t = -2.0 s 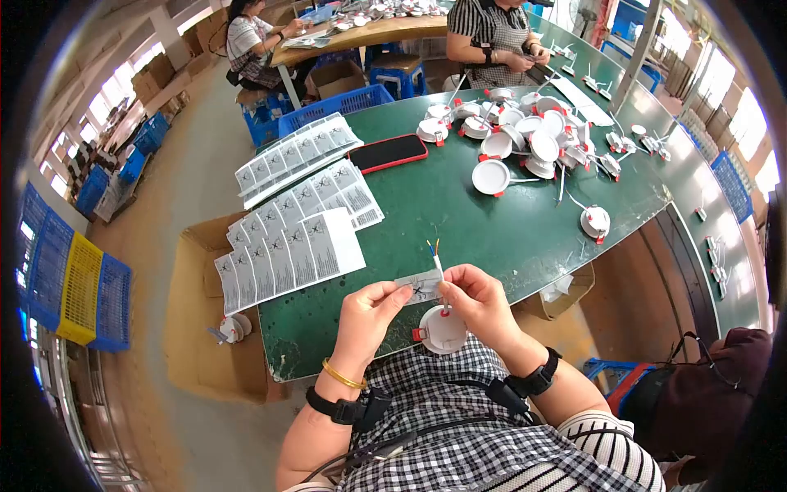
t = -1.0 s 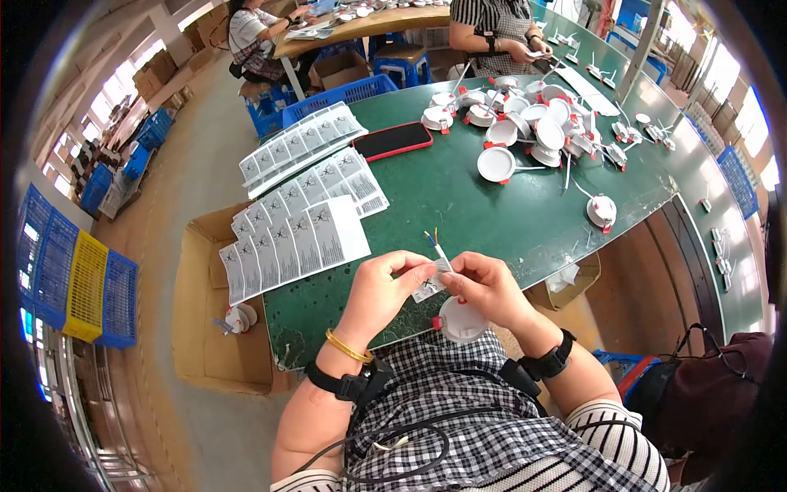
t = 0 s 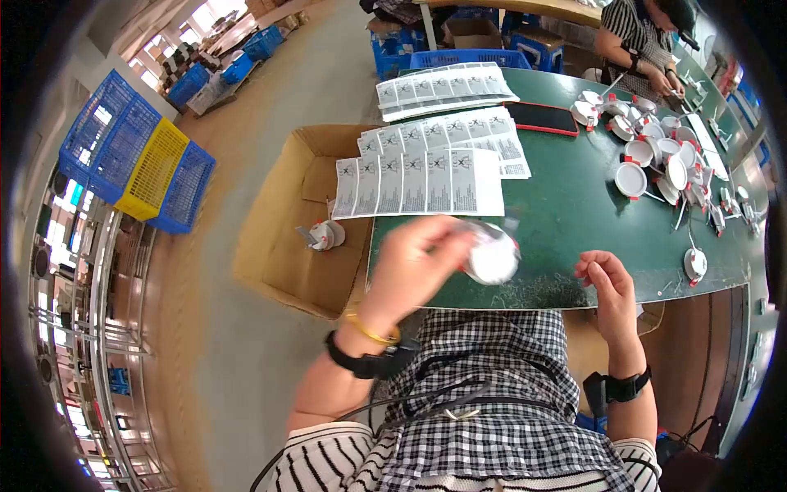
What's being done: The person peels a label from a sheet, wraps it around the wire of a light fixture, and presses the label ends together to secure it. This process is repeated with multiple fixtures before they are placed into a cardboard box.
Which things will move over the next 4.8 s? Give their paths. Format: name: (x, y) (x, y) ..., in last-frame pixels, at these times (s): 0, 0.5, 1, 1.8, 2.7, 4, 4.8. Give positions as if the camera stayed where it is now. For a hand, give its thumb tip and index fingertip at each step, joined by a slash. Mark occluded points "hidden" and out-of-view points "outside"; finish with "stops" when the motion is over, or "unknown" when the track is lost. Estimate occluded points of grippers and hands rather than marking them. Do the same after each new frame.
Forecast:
white round light fixture with red clips: (491, 256) (296, 216) (343, 226) hidden hidden hidden hidden
left hand: (469, 237)/(473, 236) (282, 197)/(284, 205) (279, 142)/(277, 135) (567, 77)/(556, 53) (726, 355)/(741, 316) (688, 392)/(700, 372) (561, 119)/(559, 99)
right hand: (593, 264)/(582, 260) (597, 258)/(588, 262) (547, 278)/(540, 268) (501, 326)/(515, 277) (549, 339)/(523, 325) (525, 349)/(513, 343) (501, 345)/(486, 311)

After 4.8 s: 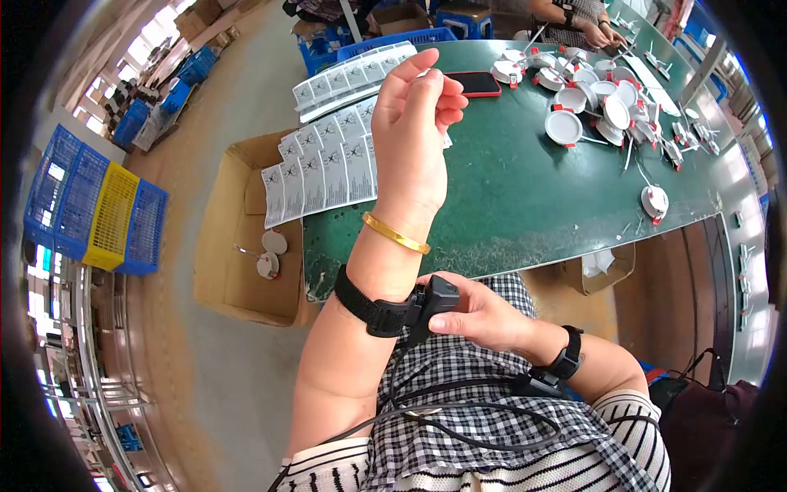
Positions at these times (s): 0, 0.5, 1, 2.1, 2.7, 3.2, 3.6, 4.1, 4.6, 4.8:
left hand: (434, 76)/(434, 57) (479, 64)/(473, 38) (595, 313)/(605, 284) (566, 347)/(583, 334) (580, 344)/(598, 338) (482, 155)/(491, 153) (302, 117)/(320, 109) (424, 264)/(441, 250) (534, 308)/(538, 302) (537, 308)/(542, 304)
right hand: (428, 322)/(410, 290) (442, 309)/(418, 268) (588, 145)/(577, 140) (415, 427)/(417, 416) (397, 442)/(397, 429) (392, 425)/(372, 404) (413, 426)/(367, 399) (178, 355)/(167, 344) (298, 351)/(304, 341) (318, 312)/(322, 301)

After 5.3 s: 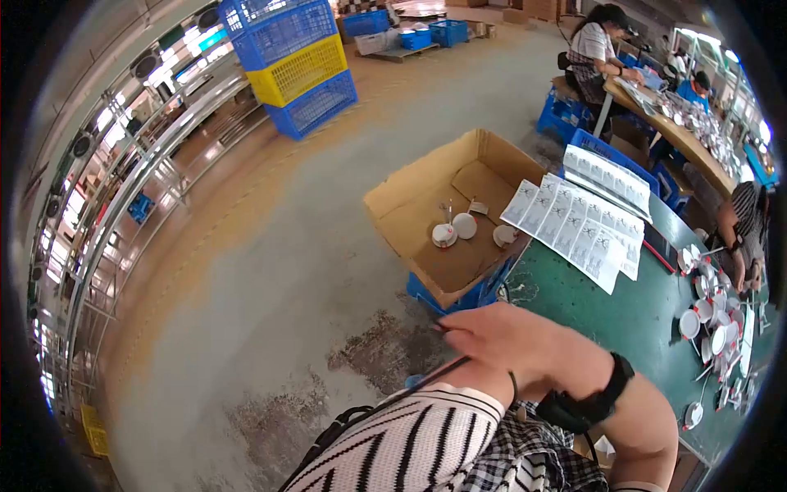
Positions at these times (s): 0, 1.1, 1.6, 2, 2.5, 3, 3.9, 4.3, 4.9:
white round light fixture with red clips: (689, 323) (689, 323) (689, 333) (626, 335) (623, 337) (632, 331) stops
gray printed label: (598, 256) (598, 256) (598, 256) (598, 256) (598, 256) (598, 256) (623, 259) (619, 270) (620, 266)
sheet of gray labels: (564, 230) (564, 230) (564, 230) (564, 230) (564, 230) (564, 230) (583, 264) (587, 264) (594, 261)
left hand: (608, 379)/(604, 376) (592, 297)/(591, 302) (622, 327)/(621, 329) (622, 355)/(639, 314) (610, 351)/(625, 322) (609, 352)/(622, 324) (625, 255)/(627, 248) (632, 253)/(637, 248) (618, 250)/(620, 245)
right hand: (455, 352)/(450, 338) (684, 345)/(694, 340) (688, 338)/(695, 323) (630, 364)/(646, 338) (634, 316)/(633, 312) (654, 307)/(651, 307) (639, 267)/(643, 253) (638, 262)/(633, 264) (642, 267)/(639, 267)

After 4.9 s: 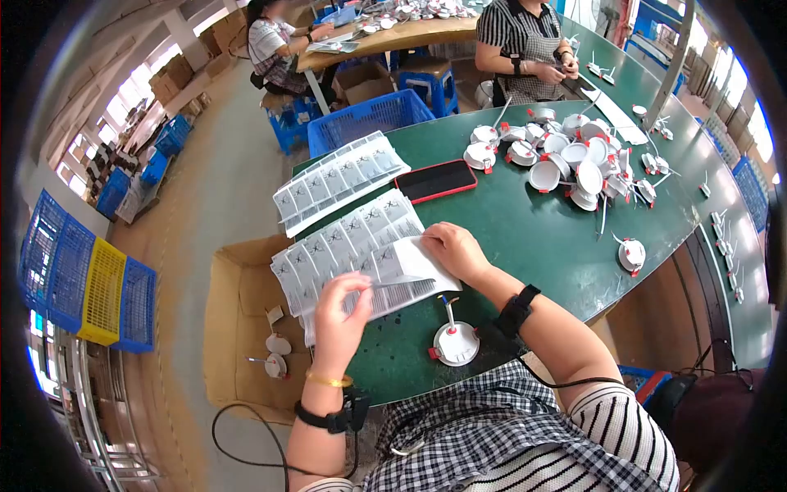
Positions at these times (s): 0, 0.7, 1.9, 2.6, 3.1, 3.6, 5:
white round light fixture with red clips: (456, 343) (456, 343) (451, 353) (461, 380) stops
gray printed label: (396, 283) (440, 381) (439, 332) (434, 328) (434, 328) hidden (437, 331)
left hand: (368, 294)/(364, 290) (400, 392)/(405, 383) (429, 344)/(425, 334) (429, 331)/(427, 327) (429, 331)/(424, 326) unknown
right hand: (427, 241)/(426, 241) (487, 366)/(464, 341) (448, 331)/(443, 323) (448, 356)/(451, 356) stops

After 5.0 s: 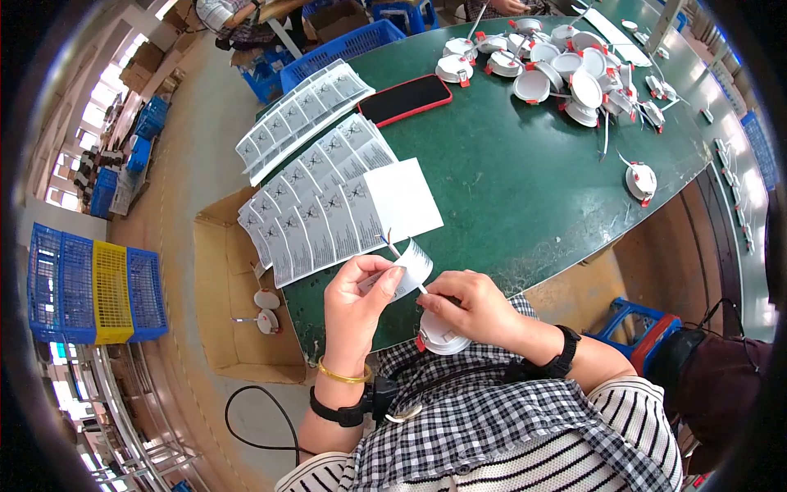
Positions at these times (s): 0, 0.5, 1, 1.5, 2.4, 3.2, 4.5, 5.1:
white round light fixture with red clips: (444, 331) (444, 330) (447, 328) (449, 326) hidden (445, 304) (427, 283) (447, 288)
gray printed label: (407, 271) (406, 267) (409, 266) (411, 264) (413, 263) (419, 247) (392, 233) (423, 250)

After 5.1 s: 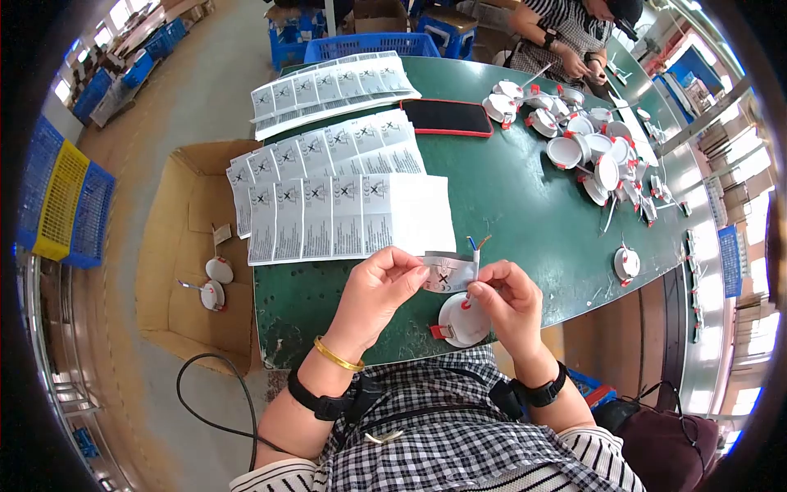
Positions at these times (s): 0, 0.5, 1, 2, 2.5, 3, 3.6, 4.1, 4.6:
white round light fixture with red clips: (464, 320) (472, 328) (478, 320) (474, 335) (466, 342) (455, 346) (458, 332) (469, 331) (474, 334)
gray printed label: (448, 274) (454, 279) (462, 284) (455, 287) (420, 294) (414, 292) (434, 280) (443, 280) (452, 281)
left hand: (422, 272)/(421, 269) (432, 276)/(424, 276) (439, 290)/(433, 285) (441, 297)/(435, 290) (403, 307)/(399, 302) (391, 297)/(391, 290) (409, 283)/(407, 281) (420, 283)/(414, 280) (431, 286)/(421, 281)
right hand: (470, 286)/(477, 281) (477, 294)/(481, 287) (480, 295)/(488, 291) (470, 284)/(462, 279) (538, 266)/(535, 253) (438, 305)/(453, 289) (456, 289)/(464, 282) (472, 286)/(474, 281) (480, 289)/(483, 284)

